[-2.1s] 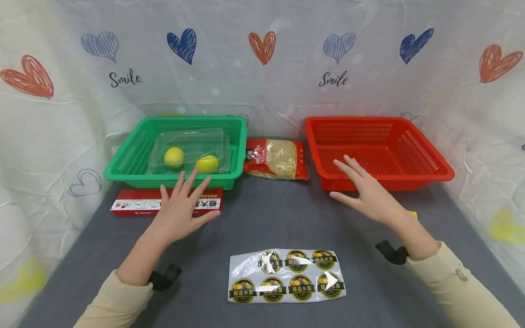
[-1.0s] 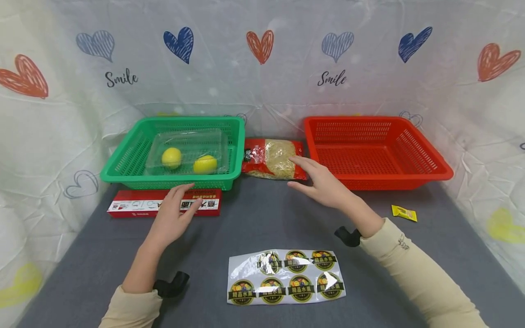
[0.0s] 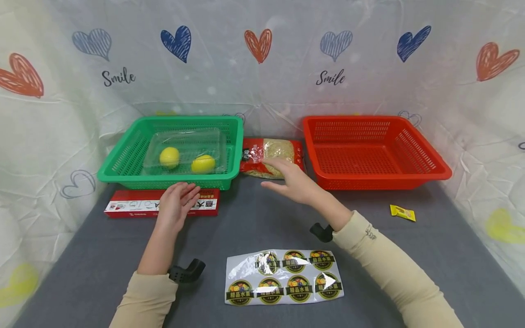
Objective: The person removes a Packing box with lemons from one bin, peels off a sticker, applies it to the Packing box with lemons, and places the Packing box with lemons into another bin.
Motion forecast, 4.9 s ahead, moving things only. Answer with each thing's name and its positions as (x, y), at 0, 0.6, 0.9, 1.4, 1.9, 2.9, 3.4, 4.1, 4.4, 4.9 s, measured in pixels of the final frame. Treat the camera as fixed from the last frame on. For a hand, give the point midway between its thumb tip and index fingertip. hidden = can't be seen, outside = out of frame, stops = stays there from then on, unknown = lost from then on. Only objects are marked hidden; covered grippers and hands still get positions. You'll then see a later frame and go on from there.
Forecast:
right hand: (259, 173) (241, 171) (233, 168) (217, 163) (203, 160) (207, 147) (206, 145) (207, 148) (205, 149) (203, 149)

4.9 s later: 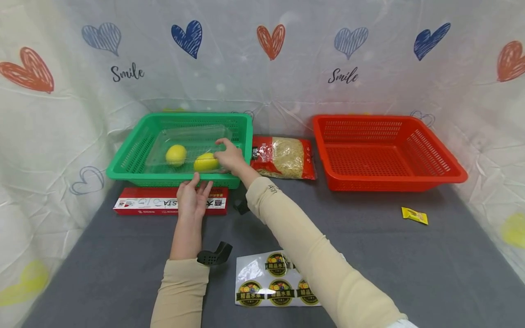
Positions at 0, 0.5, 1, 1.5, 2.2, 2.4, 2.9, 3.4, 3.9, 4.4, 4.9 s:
clear plastic box with two lemons: (189, 149) (192, 144) (198, 136) (218, 143) (258, 164) (268, 170) (282, 194) (288, 210) (290, 218) (289, 218) (288, 213)
right hand: (212, 147) (216, 139) (228, 129) (258, 138) (302, 162) (313, 171) (328, 195) (333, 212) (333, 221) (329, 221) (327, 216)

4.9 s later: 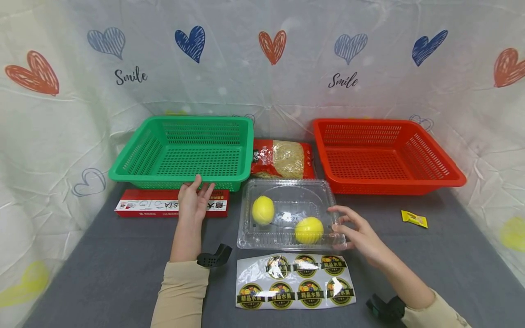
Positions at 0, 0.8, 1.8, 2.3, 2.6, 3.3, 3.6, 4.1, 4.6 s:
left hand: (195, 179) (195, 178) (202, 179) (220, 205) (232, 232) (254, 264) (257, 267) stops
right hand: (328, 218) (327, 211) (336, 211) (342, 230) (327, 245) (291, 265) (283, 263) (276, 263) (274, 263)

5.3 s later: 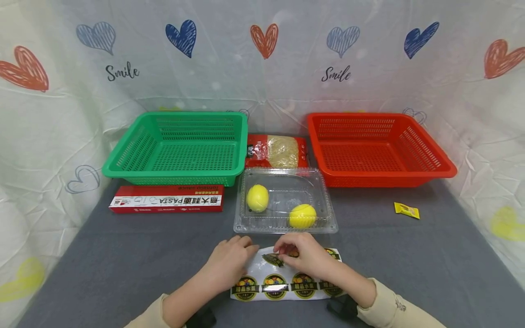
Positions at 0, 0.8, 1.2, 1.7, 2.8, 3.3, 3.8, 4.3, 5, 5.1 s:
round black and gold fruit sticker: (273, 260) (275, 245) (276, 227) (281, 203) (284, 191) stops
left hand: (252, 261) (262, 244) (261, 228) (268, 205) (274, 193) (274, 195) (271, 196) (270, 195) (244, 191) (242, 191)
right hand: (275, 257) (279, 243) (284, 232) (289, 208) (289, 193) (288, 194) (290, 196) (293, 190) (308, 190) (312, 190)

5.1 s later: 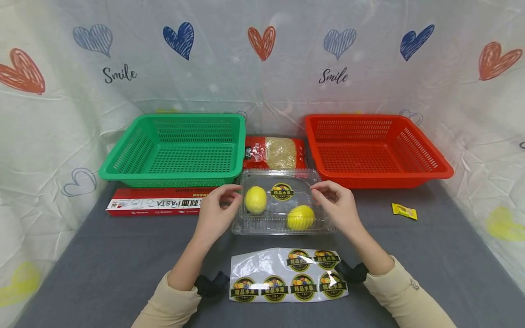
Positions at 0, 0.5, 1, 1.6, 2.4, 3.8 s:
clear plastic box with two lemons: (282, 202) (282, 202) (282, 202) (282, 202) (282, 202) (288, 219)
round black and gold fruit sticker: (281, 191) (281, 191) (281, 191) (281, 191) (282, 192) (288, 205)
right hand: (310, 191) (333, 189) (355, 185) (372, 178) (386, 174) (385, 173)

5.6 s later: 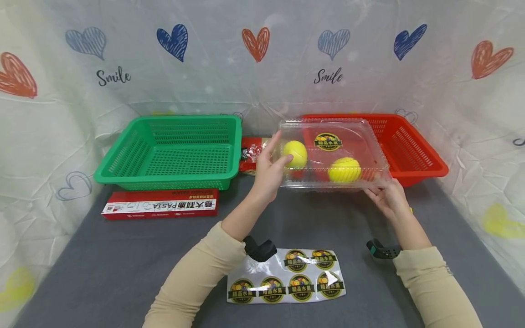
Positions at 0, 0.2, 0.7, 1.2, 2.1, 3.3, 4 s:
clear plastic box with two lemons: (328, 155) (333, 149) (343, 142) (349, 143) (347, 144) (355, 150) (354, 152)
round black and gold fruit sticker: (327, 141) (331, 136) (340, 127) (350, 128) (358, 139) (359, 143) (355, 145)
left hand: (284, 141) (289, 137) (306, 126) (322, 121) (347, 130) (341, 157) (331, 168)

